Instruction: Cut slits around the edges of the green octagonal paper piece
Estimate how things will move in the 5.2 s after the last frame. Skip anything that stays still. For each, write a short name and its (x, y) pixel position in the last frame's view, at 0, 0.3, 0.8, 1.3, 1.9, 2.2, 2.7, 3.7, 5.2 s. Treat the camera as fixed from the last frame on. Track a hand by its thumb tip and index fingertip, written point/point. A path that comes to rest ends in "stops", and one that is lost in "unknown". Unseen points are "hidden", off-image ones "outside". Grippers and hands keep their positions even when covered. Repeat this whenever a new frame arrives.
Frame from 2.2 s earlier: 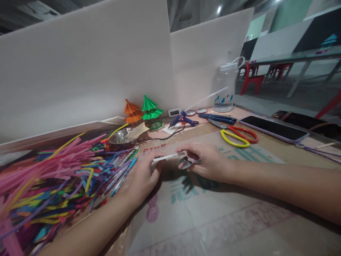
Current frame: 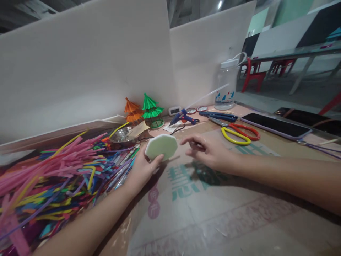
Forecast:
pale green octagonal piece: (161, 148) (168, 156) (169, 155) (171, 158) (172, 158) (167, 152) (167, 154) (167, 157) (168, 159)
small metal scissors: (198, 146) (193, 150) (184, 145) (185, 148) (185, 149) (186, 144) (184, 147) (182, 152) (180, 154)
left hand: (163, 154)/(157, 142) (167, 161)/(165, 151) (164, 160)/(161, 151) (166, 164)/(165, 154) (166, 164)/(165, 154) (162, 157)/(162, 151) (162, 159)/(160, 155) (163, 160)/(165, 158) (166, 164)/(167, 160)
right hand: (185, 153)/(180, 147) (184, 153)/(180, 154) (186, 147)/(178, 142) (184, 150)/(177, 145) (184, 149)/(178, 147) (188, 144)/(181, 142) (186, 148)/(182, 150) (184, 155)/(179, 153) (182, 154)/(177, 155)

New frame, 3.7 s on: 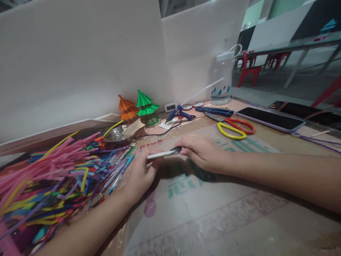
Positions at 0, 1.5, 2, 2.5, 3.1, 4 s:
pale green octagonal piece: (163, 154) (164, 157) (163, 149) (166, 153) (169, 156) (169, 157)
small metal scissors: (177, 149) (175, 151) (182, 149) (181, 142) (180, 146) (177, 147)
left hand: (159, 158)/(161, 156) (161, 161)/(163, 157) (161, 154)/(159, 146) (161, 157)/(161, 148) (162, 163)/(162, 153) (162, 164)/(163, 157)
right hand: (179, 152)/(175, 150) (176, 151)/(172, 152) (182, 155)/(174, 145) (180, 146)/(172, 139) (178, 149)/(171, 144) (177, 152)/(169, 146)

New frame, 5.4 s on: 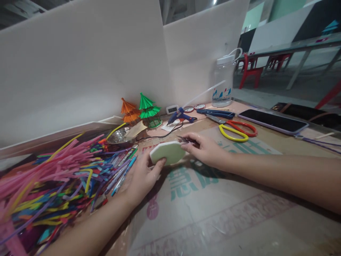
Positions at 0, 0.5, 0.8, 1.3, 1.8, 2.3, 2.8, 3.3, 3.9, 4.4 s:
small metal scissors: (187, 141) (182, 147) (179, 151) (180, 152) (180, 151) (184, 144) (183, 148) (187, 143) (181, 148) (180, 148)
left hand: (164, 157)/(162, 148) (159, 161)/(161, 152) (161, 163)/(163, 157) (161, 165)/(163, 158) (161, 164)/(162, 158) (158, 158)/(160, 153) (158, 159)/(161, 154) (160, 155)/(158, 147) (160, 162)/(159, 158) (164, 164)/(162, 160)
right hand: (180, 145)/(179, 143) (182, 151)/(173, 144) (180, 156)/(173, 149) (179, 158)/(172, 149) (178, 154)/(172, 149) (182, 148)/(177, 143) (181, 152)/(177, 149) (180, 148)/(179, 145) (180, 153)/(173, 146) (179, 153)/(173, 146)

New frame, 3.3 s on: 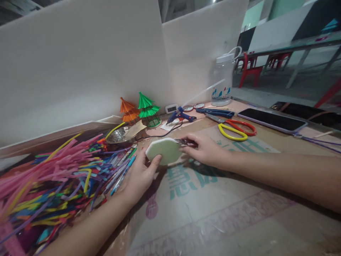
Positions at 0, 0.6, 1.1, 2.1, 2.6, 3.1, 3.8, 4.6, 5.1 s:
pale green octagonal piece: (164, 151) (165, 155) (167, 158) (168, 158) (168, 158) (167, 156) (165, 157) stops
small metal scissors: (186, 142) (180, 148) (179, 148) (179, 149) (178, 148) (182, 137) (178, 152) stops
left hand: (159, 154)/(157, 147) (159, 162)/(158, 157) (163, 164)/(161, 159) unknown
right hand: (180, 147)/(178, 144) (179, 152)/(172, 145) (178, 152)/(172, 145) (178, 153)/(172, 146) (178, 151)/(171, 146) (181, 141)/(176, 137) (178, 155)/(173, 152) stops

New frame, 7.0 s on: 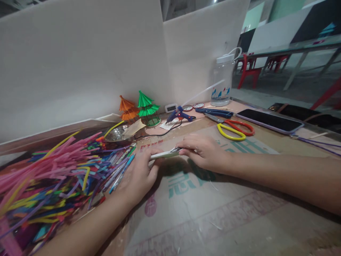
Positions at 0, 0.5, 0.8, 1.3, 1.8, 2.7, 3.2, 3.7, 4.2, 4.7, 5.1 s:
small metal scissors: (177, 149) (178, 150) (176, 151) (182, 142) (184, 147) (180, 145) stops
left hand: (157, 161)/(160, 155) (157, 162)/(161, 154) (160, 162)/(162, 155) (158, 156)/(156, 151) (162, 155)/(161, 150) (157, 157)/(155, 157) (158, 157)/(155, 156) (159, 158)/(156, 152) (158, 160)/(156, 155) (160, 158)/(157, 155) (159, 161)/(157, 156)
right hand: (179, 151)/(176, 150) (177, 153)/(172, 149) (177, 153)/(173, 152) (181, 146)/(176, 140) (180, 150)/(178, 150) (180, 148)/(175, 145) (180, 143)/(176, 144) (179, 146)/(177, 143) (180, 146)/(176, 144) (179, 148)/(175, 144) (178, 148)/(175, 144)

